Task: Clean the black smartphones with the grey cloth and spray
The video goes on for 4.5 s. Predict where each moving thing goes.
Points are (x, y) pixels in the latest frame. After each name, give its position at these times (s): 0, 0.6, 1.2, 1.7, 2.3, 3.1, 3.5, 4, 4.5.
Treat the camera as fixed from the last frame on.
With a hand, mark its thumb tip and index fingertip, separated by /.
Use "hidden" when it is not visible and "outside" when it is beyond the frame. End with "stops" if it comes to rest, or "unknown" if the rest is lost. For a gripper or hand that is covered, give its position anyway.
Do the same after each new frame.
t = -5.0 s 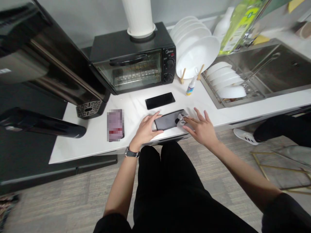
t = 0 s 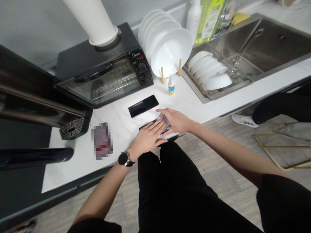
dark smartphone with grey back and camera module: (155, 126) (157, 129) (157, 129) (158, 129) (157, 128) (160, 122) (157, 126) (160, 122) (157, 126)
grey cleaning cloth: (163, 124) (163, 130) (148, 132) (153, 136) (155, 126) (164, 125) (149, 130) (165, 129) (152, 130)
left hand: (168, 140)/(168, 123) (163, 148)/(168, 131) (148, 149)/(150, 133) (151, 158)/(156, 140) (154, 145)/(155, 128) (171, 138)/(171, 123) (147, 144)/(149, 129) (167, 143)/(169, 127) (148, 147)/(151, 130)

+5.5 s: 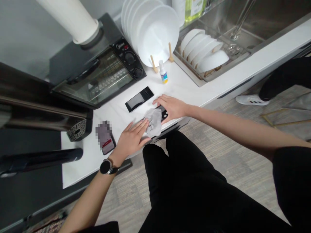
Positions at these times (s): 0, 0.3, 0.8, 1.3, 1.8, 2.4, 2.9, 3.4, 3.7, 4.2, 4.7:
grey cleaning cloth: (153, 122) (157, 122) (158, 119) (161, 121) (155, 121) (164, 117) (151, 127) (162, 116) (152, 124) (163, 118) (161, 113)
left hand: (152, 138)/(152, 122) (159, 142)/(160, 125) (157, 135)/(157, 118) (169, 134)/(167, 116) (157, 138)/(155, 120) (173, 124)/(170, 114) (155, 145)/(155, 127) (166, 127)/(164, 113) (154, 143)/(153, 125) (167, 127)/(167, 111) (150, 123)/(145, 118)
right hand: (160, 125)/(153, 106) (160, 124)/(153, 108) (160, 123)/(153, 107) (160, 125)/(152, 107) (160, 125)/(153, 106) (160, 120)/(154, 106) (159, 126)/(152, 107) (160, 120)/(154, 104) (160, 127)/(153, 108) (160, 122)/(153, 106) (164, 110)/(165, 110)

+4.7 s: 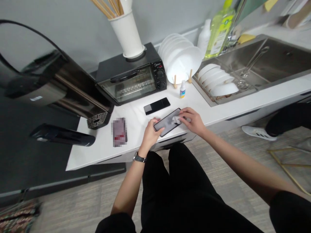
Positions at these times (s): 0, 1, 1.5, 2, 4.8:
grey cleaning cloth: (176, 120) (171, 118) (166, 119) (176, 113) (175, 115)
right hand: (180, 117)/(179, 118) (166, 125)/(165, 115) (161, 128)/(163, 116) (156, 126)/(163, 113) (171, 119)/(175, 110)

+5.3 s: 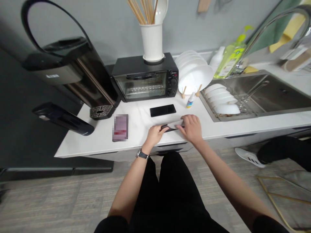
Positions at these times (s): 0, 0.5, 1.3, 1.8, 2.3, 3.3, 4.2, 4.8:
grey cleaning cloth: (177, 124) (171, 125) (177, 121) (182, 124) (178, 123) (170, 121) (184, 121) (163, 129)
right hand: (176, 125)/(179, 118) (170, 130)/(173, 119) (168, 127)/(175, 118) (179, 127)/(185, 120) (151, 140)/(155, 124) (146, 140)/(153, 124) (167, 126)/(171, 121) (157, 135)/(160, 122)

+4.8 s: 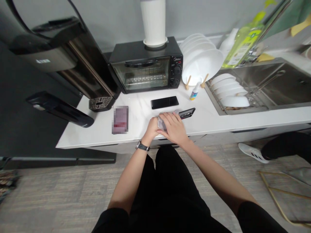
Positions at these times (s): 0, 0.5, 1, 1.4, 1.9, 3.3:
grey cleaning cloth: (164, 122) (185, 114) (167, 116) (183, 114) (170, 115) (165, 115)
right hand: (158, 128)/(161, 114) (170, 120)/(176, 111) (151, 132)/(156, 116) (178, 118)/(183, 110) (148, 130)/(156, 115) (149, 130)/(155, 115)

